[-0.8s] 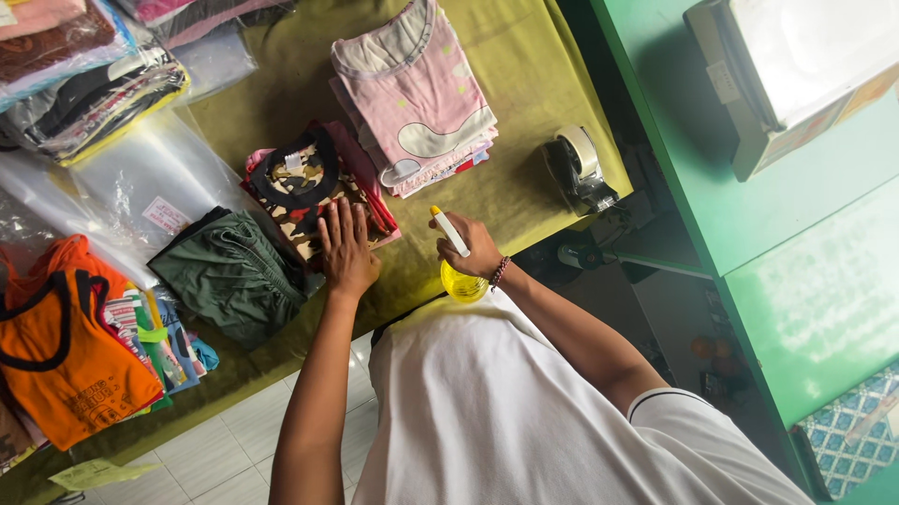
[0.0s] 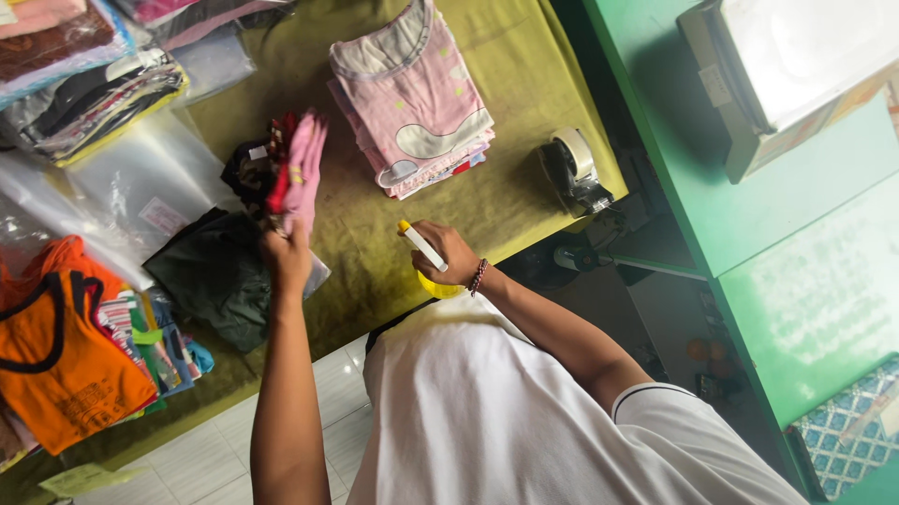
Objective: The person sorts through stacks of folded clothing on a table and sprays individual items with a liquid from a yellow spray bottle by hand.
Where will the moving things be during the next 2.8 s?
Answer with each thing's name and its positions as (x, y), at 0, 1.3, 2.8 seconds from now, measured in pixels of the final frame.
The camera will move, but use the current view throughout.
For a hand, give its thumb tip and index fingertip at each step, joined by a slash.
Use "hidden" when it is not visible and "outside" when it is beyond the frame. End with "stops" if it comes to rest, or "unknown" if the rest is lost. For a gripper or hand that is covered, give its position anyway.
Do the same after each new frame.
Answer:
yellow spray bottle: (435, 271) (516, 94) (515, 99)
stack of folded clothes with camouflage shirt on top: (288, 171) (322, 194) (302, 188)
left hand: (295, 220)/(296, 223) (391, 243)/(358, 208) (284, 199)/(297, 205)
right hand: (412, 253)/(403, 235) (520, 57)/(535, 34) (326, 227)/(307, 207)

